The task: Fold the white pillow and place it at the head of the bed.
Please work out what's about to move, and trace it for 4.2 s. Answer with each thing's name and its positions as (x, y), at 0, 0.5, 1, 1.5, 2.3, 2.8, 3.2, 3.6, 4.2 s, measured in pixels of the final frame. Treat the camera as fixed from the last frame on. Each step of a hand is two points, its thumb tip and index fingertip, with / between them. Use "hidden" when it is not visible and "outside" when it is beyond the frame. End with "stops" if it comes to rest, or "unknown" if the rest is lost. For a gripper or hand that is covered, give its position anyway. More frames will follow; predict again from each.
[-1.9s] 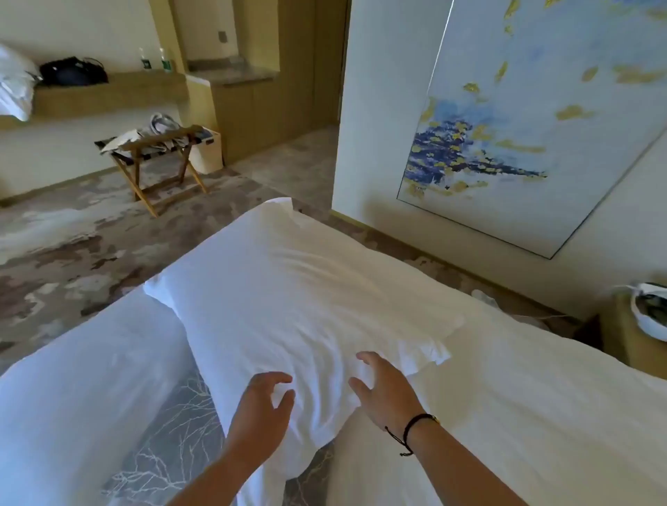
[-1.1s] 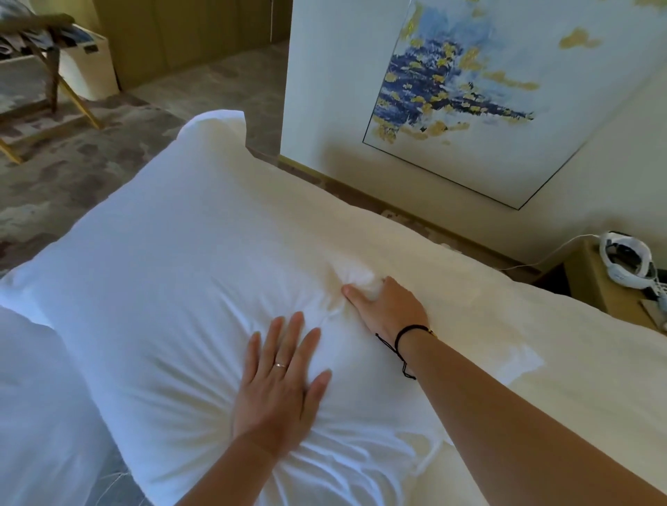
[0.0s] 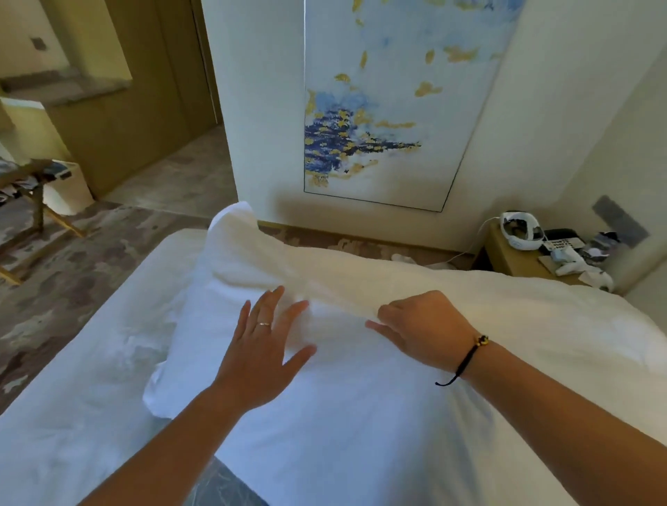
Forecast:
large white pillow: (354, 365) (472, 468) (450, 492) outside outside outside outside outside outside
left hand: (314, 347)/(304, 302) (488, 500)/(480, 415) (511, 484)/(490, 433) outside/(487, 456) (436, 479)/(431, 483) (528, 453)/(518, 456) outside outside outside
right hand: (373, 323)/(401, 329) outside outside/(588, 495) outside outside outside outside outside outside

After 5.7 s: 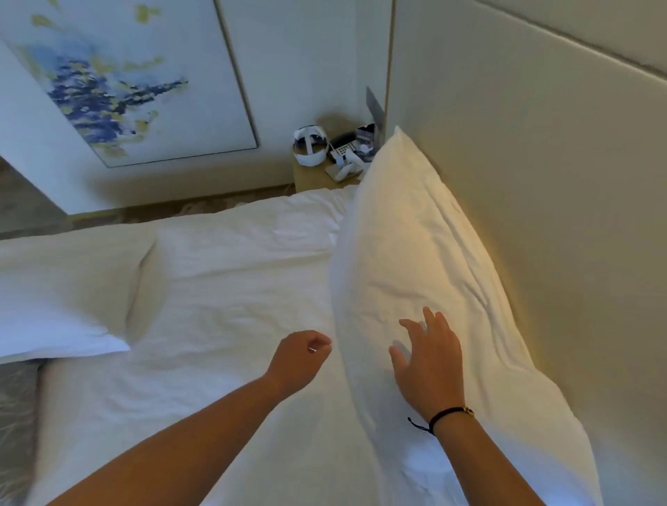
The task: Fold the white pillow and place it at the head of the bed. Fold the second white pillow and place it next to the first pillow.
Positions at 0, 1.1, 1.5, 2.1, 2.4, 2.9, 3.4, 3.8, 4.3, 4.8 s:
smaller white pillow: (57, 297) (57, 297) (57, 297) (57, 297) (57, 297) (57, 297) (42, 313) (28, 326) (60, 362) (83, 374)
left hand: (328, 348)/(332, 348) outside outside outside outside outside outside outside outside outside/(5, 404)
right hand: (394, 348)/(403, 326) outside outside outside/(3, 430) (27, 420)/(42, 391) (69, 361)/(59, 327) (89, 344)/(72, 327) (21, 380)/(11, 374) outside outside

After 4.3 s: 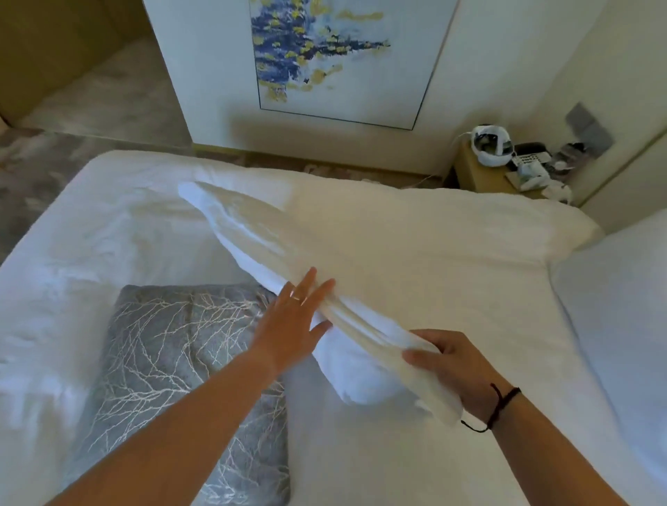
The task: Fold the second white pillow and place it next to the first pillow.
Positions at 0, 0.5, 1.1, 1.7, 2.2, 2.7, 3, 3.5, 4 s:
smaller white pillow: (328, 303) (360, 328) (357, 319) (340, 332) (343, 334) (368, 351) (399, 371) (544, 339) (526, 364)
left hand: (330, 320)/(332, 278) (416, 361)/(417, 348) (406, 367)/(404, 334) (392, 363)/(396, 326) (381, 334)/(398, 320) (426, 342)/(423, 335) (527, 367)/(504, 356) outside (663, 336)/(624, 337)
right hand: (406, 358)/(396, 344) (465, 441)/(458, 423) (430, 397)/(449, 365) (440, 409)/(450, 361) (465, 429)/(469, 423) (557, 402)/(585, 412) outside outside outside

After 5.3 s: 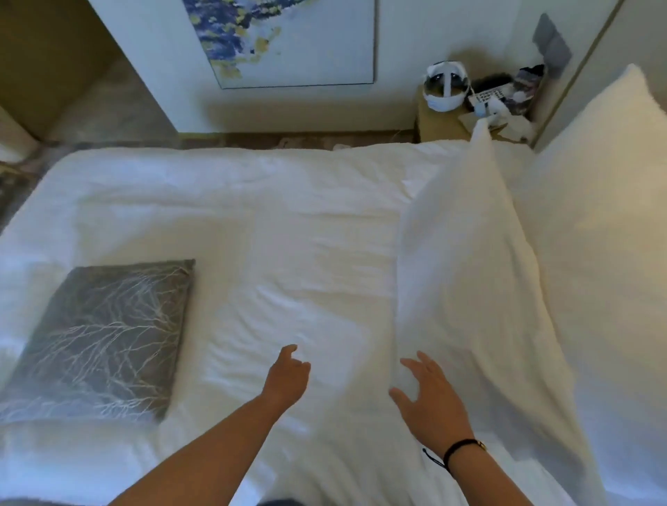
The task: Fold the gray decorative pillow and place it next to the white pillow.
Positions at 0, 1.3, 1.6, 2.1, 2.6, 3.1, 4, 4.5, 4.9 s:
large white pillow: (610, 282) (610, 282) (610, 282) (610, 282) (610, 282) (610, 282) (610, 282) (610, 282) (634, 303)
gray branch-patterned pillow: (104, 342) (65, 359) (90, 360) (234, 271) (426, 266) (404, 262) (418, 180) stops
left hand: (306, 365)/(297, 348) (123, 431)/(97, 409) (153, 418)/(115, 377) (272, 353)/(222, 285) (426, 374)/(402, 303) (451, 321)/(417, 287) (541, 366)/(531, 331) (612, 399)/(603, 372) (665, 357)/(658, 343)
right hand: (390, 385)/(400, 356) (133, 395)/(142, 393) (169, 361)/(176, 360) (245, 291)/(263, 309) (535, 318)/(557, 339) (458, 308)/(477, 324) (582, 480)/(580, 452) outside/(647, 497) outside

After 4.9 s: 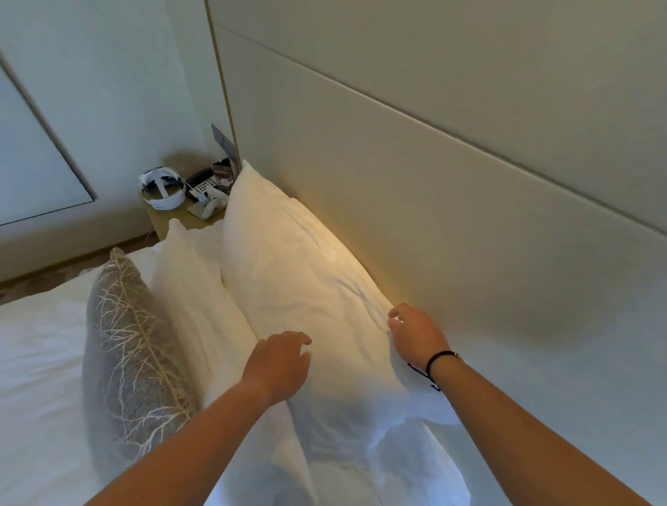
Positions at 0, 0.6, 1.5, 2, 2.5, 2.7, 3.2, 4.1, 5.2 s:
large white pillow: (318, 308) (319, 309) (334, 305) (325, 310) (309, 294) (305, 292) (308, 291) (304, 290) (332, 308)
left hand: (308, 347)/(310, 337) (353, 287)/(364, 265) (361, 260)/(359, 253) (370, 258)/(367, 256) (327, 235)/(331, 232) (310, 227)/(317, 224) (305, 196)/(298, 196) (298, 211)/(300, 216) (387, 256)/(382, 257)
right hand: (394, 318)/(390, 316) (370, 295)/(368, 276) (455, 332)/(438, 334) (386, 289)/(387, 280) (352, 264)/(336, 254) (350, 254)/(334, 246) (364, 280)/(356, 277) (360, 285)/(368, 299) (415, 328)/(420, 313)

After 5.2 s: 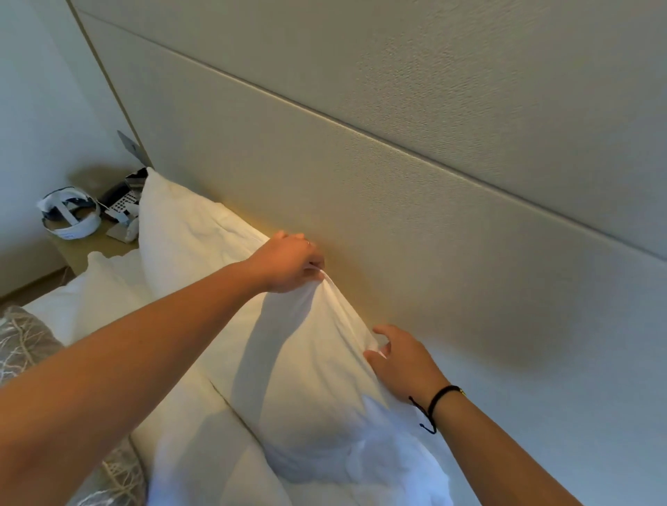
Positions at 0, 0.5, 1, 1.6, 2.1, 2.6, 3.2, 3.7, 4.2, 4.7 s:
large white pillow: (276, 334) (261, 326) (276, 329) stops
smaller white pillow: (177, 417) (177, 417) (177, 417) (159, 410) (149, 428) (155, 443) (164, 443) (140, 405) (125, 375) (134, 359)
left hand: (325, 270)/(321, 269) (324, 294)/(323, 282) (218, 311)/(208, 289) (142, 368)/(147, 372) (124, 387)/(132, 388) (171, 407)/(184, 395) (196, 379)/(192, 386) (147, 344)/(146, 344) (97, 301)/(104, 296) (134, 271)/(137, 273)
right hand: (365, 347)/(369, 326) (371, 365)/(380, 377) (275, 377)/(272, 351) (195, 433)/(209, 434) (185, 469)/(207, 470) (209, 469)/(214, 446) (259, 463)/(246, 427) (170, 384)/(170, 357) (172, 357)/(151, 352) (186, 348)/(173, 348)

